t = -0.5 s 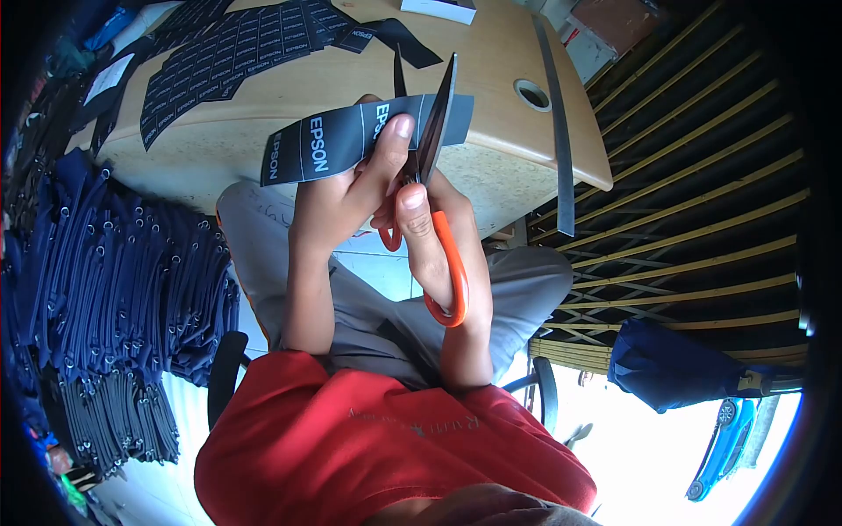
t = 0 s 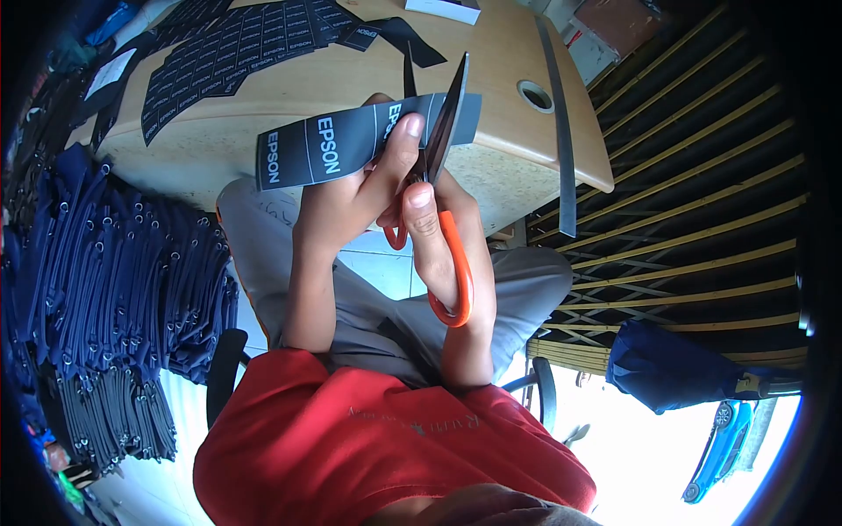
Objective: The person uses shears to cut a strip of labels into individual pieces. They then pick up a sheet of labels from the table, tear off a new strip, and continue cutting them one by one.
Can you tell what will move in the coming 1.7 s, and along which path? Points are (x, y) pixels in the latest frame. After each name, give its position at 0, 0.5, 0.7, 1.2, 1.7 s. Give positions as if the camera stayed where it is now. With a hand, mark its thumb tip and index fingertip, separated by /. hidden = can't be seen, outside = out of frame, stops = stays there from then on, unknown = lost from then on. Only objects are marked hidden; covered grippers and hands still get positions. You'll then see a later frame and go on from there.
right hand: (400, 187)/(395, 187) (402, 185)/(392, 195) (401, 184)/(392, 197) (427, 222)/(396, 203) (426, 208)/(397, 207)

